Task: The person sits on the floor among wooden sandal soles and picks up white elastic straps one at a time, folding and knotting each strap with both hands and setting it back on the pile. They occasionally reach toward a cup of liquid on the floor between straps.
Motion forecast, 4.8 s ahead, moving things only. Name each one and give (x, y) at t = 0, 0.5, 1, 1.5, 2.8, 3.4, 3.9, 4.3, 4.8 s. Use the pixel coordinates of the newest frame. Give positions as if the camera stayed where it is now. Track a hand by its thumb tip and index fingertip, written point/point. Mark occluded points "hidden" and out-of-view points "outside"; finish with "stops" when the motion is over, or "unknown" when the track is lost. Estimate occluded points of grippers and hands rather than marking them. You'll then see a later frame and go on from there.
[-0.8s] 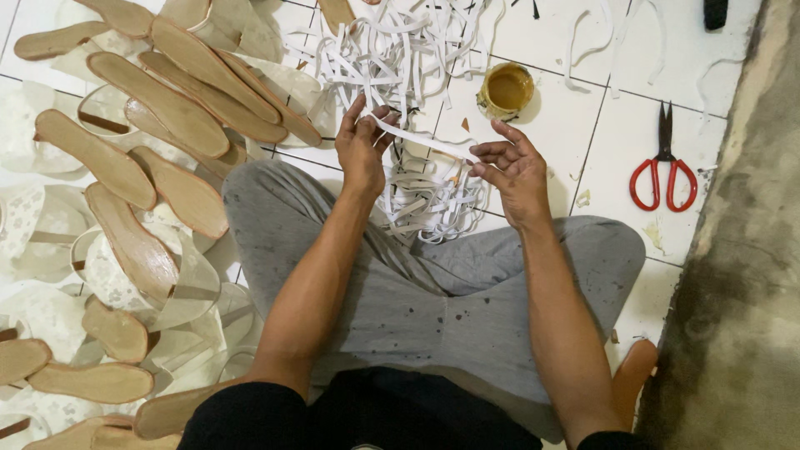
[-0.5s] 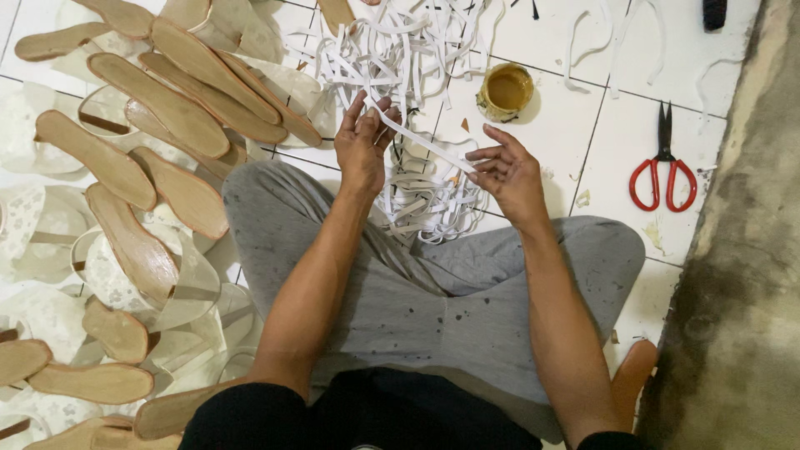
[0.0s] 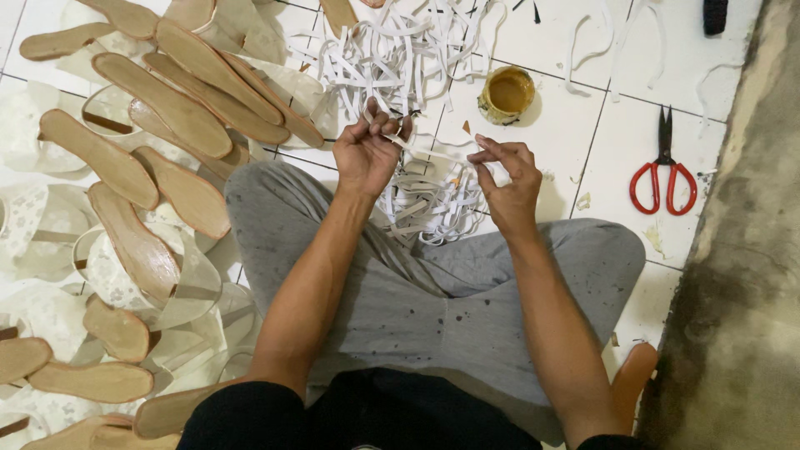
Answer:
white elastic strap: (425, 153) (461, 158) (466, 170) (425, 147) (340, 127) (411, 139) (455, 152) (461, 162) (459, 161)
left hand: (367, 121)/(374, 105) (445, 157)/(437, 107) (454, 175)/(463, 162) (423, 143)/(423, 134) (322, 100)/(316, 89) (408, 135)/(409, 127) (442, 160)/(444, 156) (444, 164)/(447, 159) (447, 167)/(453, 161)
right hand: (479, 170)/(479, 140) (486, 156)/(519, 113) (478, 164)/(514, 120) (503, 159)/(514, 129) (431, 190)/(426, 152) (466, 167)/(481, 127) (476, 156)/(502, 118) (459, 170)/(483, 118) (471, 157)/(502, 117)

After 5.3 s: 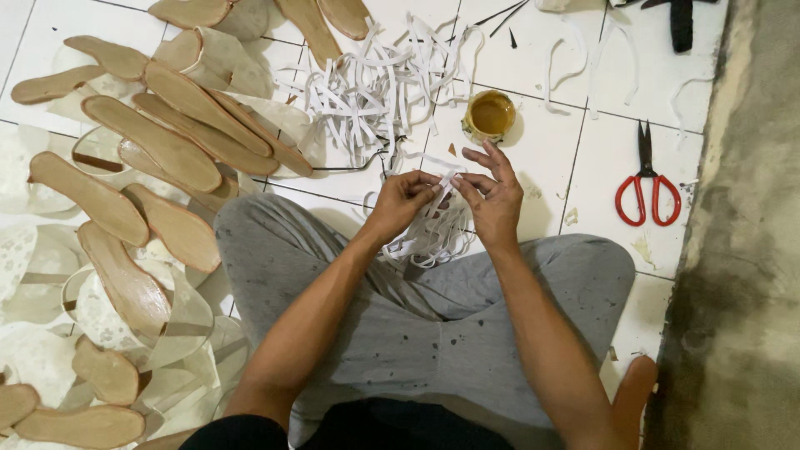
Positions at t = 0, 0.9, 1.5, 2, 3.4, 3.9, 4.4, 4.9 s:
white elastic strap: (445, 186) (429, 188) (430, 171) (430, 156) (445, 179) (433, 170) (409, 178) (413, 164)
yellow cup of glue: (490, 115) (490, 115) (490, 115) (490, 115) (490, 115) (490, 115) (485, 120) (481, 140)
left hand: (434, 191)/(441, 185) (431, 175)/(430, 151) (429, 183)/(417, 133) (426, 173)/(403, 127) (434, 186)/(443, 185) (427, 177)/(436, 179) (409, 165)/(418, 168) (414, 163)/(422, 166)
right hand: (456, 180)/(485, 139) (515, 160)/(497, 155) (479, 186)/(445, 158) (441, 187)/(464, 135) (456, 187)/(486, 130) (475, 166)/(480, 133) (505, 130)/(483, 93) (509, 152)/(493, 120)

